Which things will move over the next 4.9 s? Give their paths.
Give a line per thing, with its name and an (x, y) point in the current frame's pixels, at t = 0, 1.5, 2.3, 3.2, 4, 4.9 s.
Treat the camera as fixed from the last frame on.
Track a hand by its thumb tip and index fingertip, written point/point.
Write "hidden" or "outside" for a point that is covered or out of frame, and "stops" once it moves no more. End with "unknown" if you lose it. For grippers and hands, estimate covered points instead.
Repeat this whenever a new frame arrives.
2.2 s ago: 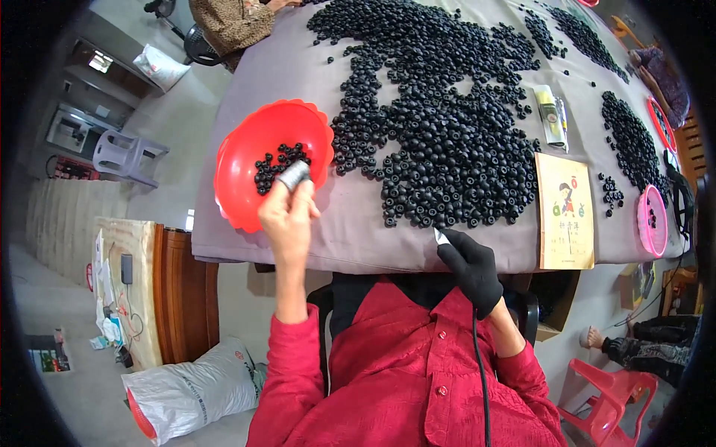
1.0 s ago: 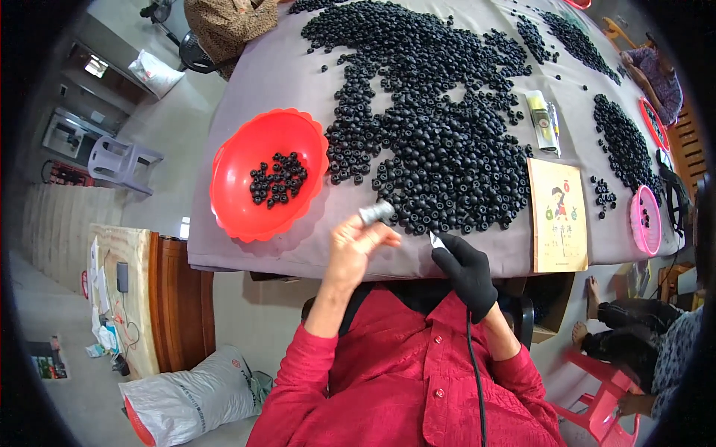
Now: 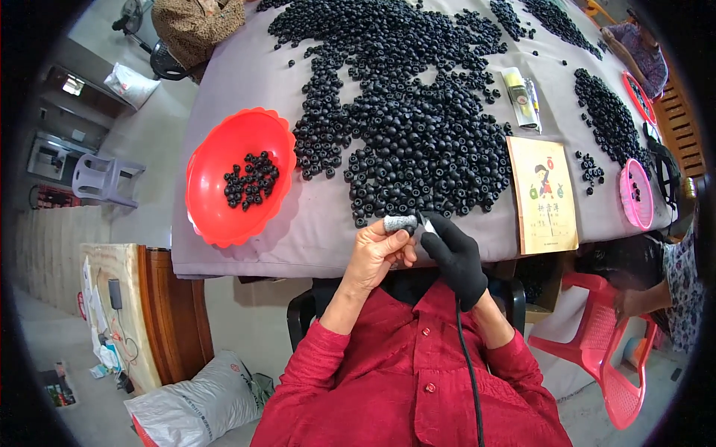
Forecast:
small knife with a white-wrapped blade: (427, 226) (412, 238) (412, 237) (419, 233) (416, 234) (422, 228)
black bead: (409, 230) (403, 230) (403, 229) (253, 175) hidden hidden
left hand: (403, 232)/(410, 225) (402, 231)/(410, 221) (399, 228)/(409, 221) (262, 182)/(262, 180) (332, 175)/(326, 166) (410, 249)/(411, 235)
right hand: (426, 238)/(426, 215) (417, 249)/(412, 231) (417, 248)/(413, 229) stops

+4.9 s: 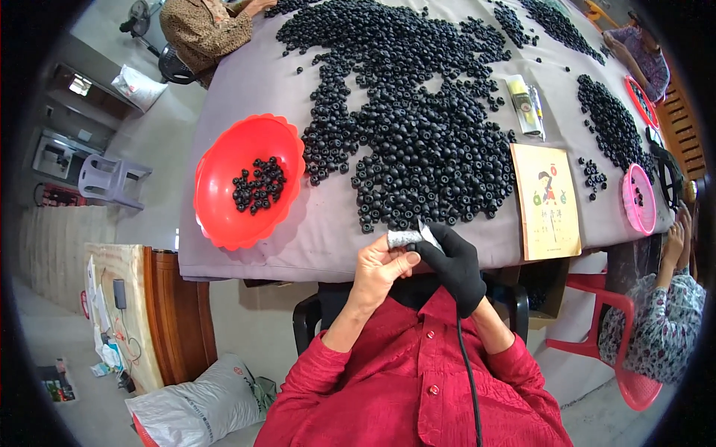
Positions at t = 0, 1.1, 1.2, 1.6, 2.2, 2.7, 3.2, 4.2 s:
small knife with a white-wrapped blade: (427, 234) (416, 250) (416, 251) (415, 249) (415, 247) (415, 248) (428, 244) (422, 243)
black bead: (411, 247) (406, 241) (406, 242) (407, 239) (407, 241) (407, 239) (301, 202) hidden
left hand: (416, 254)/(417, 240) (406, 245)/(412, 232) (405, 245)/(412, 232) (406, 244)/(412, 232) (407, 243)/(415, 237) (405, 242)/(413, 235) (303, 205)/(302, 192) (372, 239)/(369, 224)
right hand: (420, 246)/(422, 232) (419, 262)/(417, 242) (419, 262)/(417, 241) (418, 262)/(416, 242) (421, 257)/(414, 244) (421, 258)/(415, 243) (430, 254)/(424, 241) (425, 254)/(421, 240)

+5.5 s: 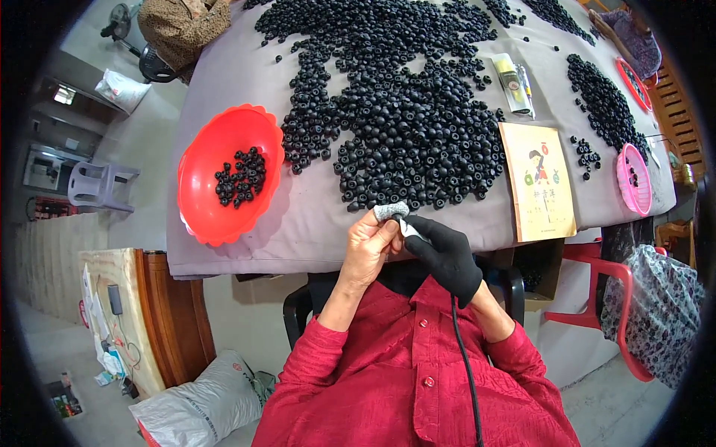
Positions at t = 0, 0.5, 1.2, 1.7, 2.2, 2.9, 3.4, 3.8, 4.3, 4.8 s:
small knife with a white-wrapped blade: (407, 229) (405, 228) (404, 223) (404, 228) (411, 228) (410, 227) (409, 227) (416, 214) (417, 211) (413, 234)
black bead: (397, 219) (396, 221) (395, 221) (395, 220) (246, 184) hidden hidden hidden hidden hidden
black bead: hidden hidden hidden hidden hidden hidden (324, 179) (406, 229) (406, 225) (402, 224)
left hand: (394, 221)/(402, 208) (395, 222)/(403, 211) (394, 222)/(403, 214) (394, 223)/(403, 212) (256, 186)/(250, 172) (343, 167)/(333, 158) (333, 182)/(327, 176) (404, 235)/(407, 226) (405, 231)/(409, 226) (401, 228)/(407, 216)
right hand: (411, 240)/(407, 220) (410, 240)/(406, 220) (409, 236)/(405, 219) (410, 240)/(405, 223) (416, 239)/(410, 221) (414, 238)/(410, 221) (413, 239)/(409, 221) (415, 226)/(414, 210) (420, 223)/(418, 207) (418, 245)/(410, 227)

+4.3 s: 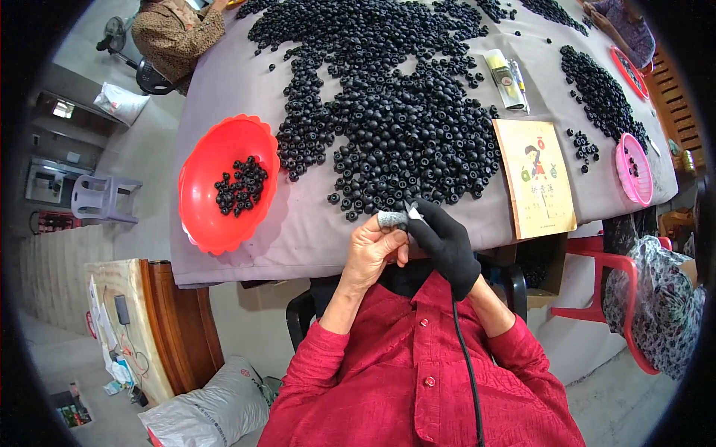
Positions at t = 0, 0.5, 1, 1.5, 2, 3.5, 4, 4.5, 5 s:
small knife with a white-wrapped blade: (414, 212) (410, 236) (409, 235) (406, 232) (408, 230) (412, 225) (401, 226) stops
black bead: hidden hidden hidden hidden hidden (337, 195) (388, 219) stops
left hand: (402, 233)/(406, 227) (398, 230)/(403, 218) (397, 229)/(402, 217) (396, 226)/(402, 215) (395, 225)/(402, 216) (337, 203)/(335, 188) (383, 220)/(388, 209) (389, 226)/(393, 212) (390, 227)/(394, 216)
right hand: (416, 224)/(414, 208) (415, 246)/(408, 229) (412, 247)/(408, 226) (412, 243)/(406, 225) (411, 241)/(406, 224) (414, 238)/(413, 221) (408, 237)/(403, 220) stops

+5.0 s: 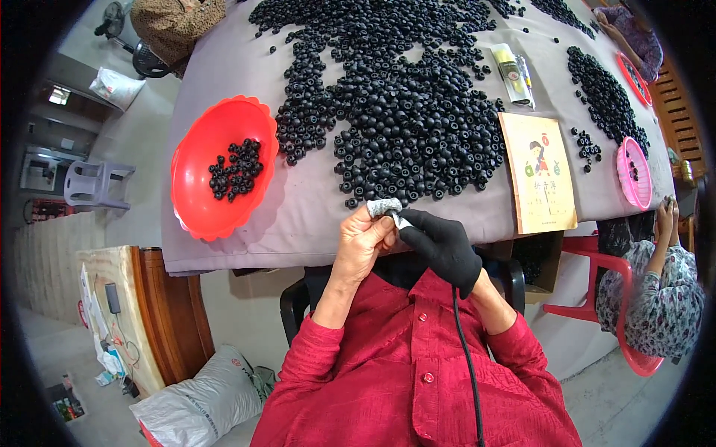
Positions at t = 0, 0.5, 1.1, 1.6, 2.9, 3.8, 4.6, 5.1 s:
black bead: (390, 213) (391, 216) (392, 214) (358, 211) hidden hidden hidden hidden
black bead: hidden hidden hidden hidden (369, 206) (389, 215) stops
left hand: (391, 216)/(396, 206) (392, 220)/(398, 210) (391, 217)/(397, 206) (353, 213)/(357, 201) (369, 208)/(370, 205) (389, 217)/(395, 205) stops

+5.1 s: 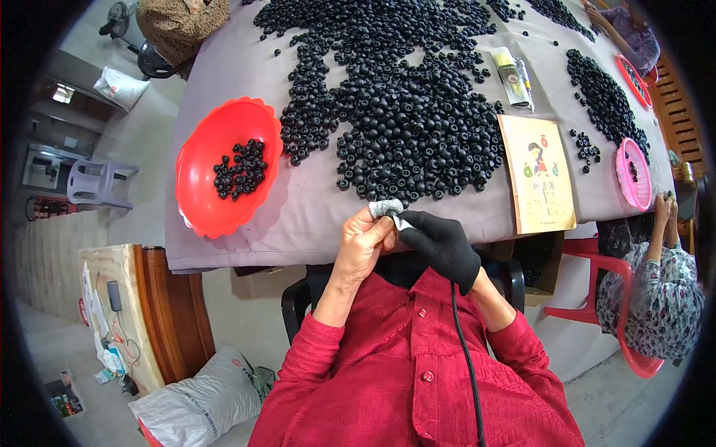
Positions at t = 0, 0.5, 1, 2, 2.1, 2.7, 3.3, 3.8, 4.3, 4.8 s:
black bead: (392, 215) (250, 173) hidden hidden hidden hidden hidden hidden hidden hidden
black bead: hidden hidden (346, 186) (393, 209) (393, 209) (393, 214) (391, 215) (392, 215) (390, 215) hidden
left hand: (391, 217)/(399, 206) (255, 175)/(248, 163) (348, 198)/(342, 180) (391, 214)/(397, 200) (390, 214)/(395, 201) (392, 215)/(398, 206) (391, 217)/(398, 210) (392, 219)/(399, 211) (389, 216)/(396, 209) (247, 163)/(244, 153)

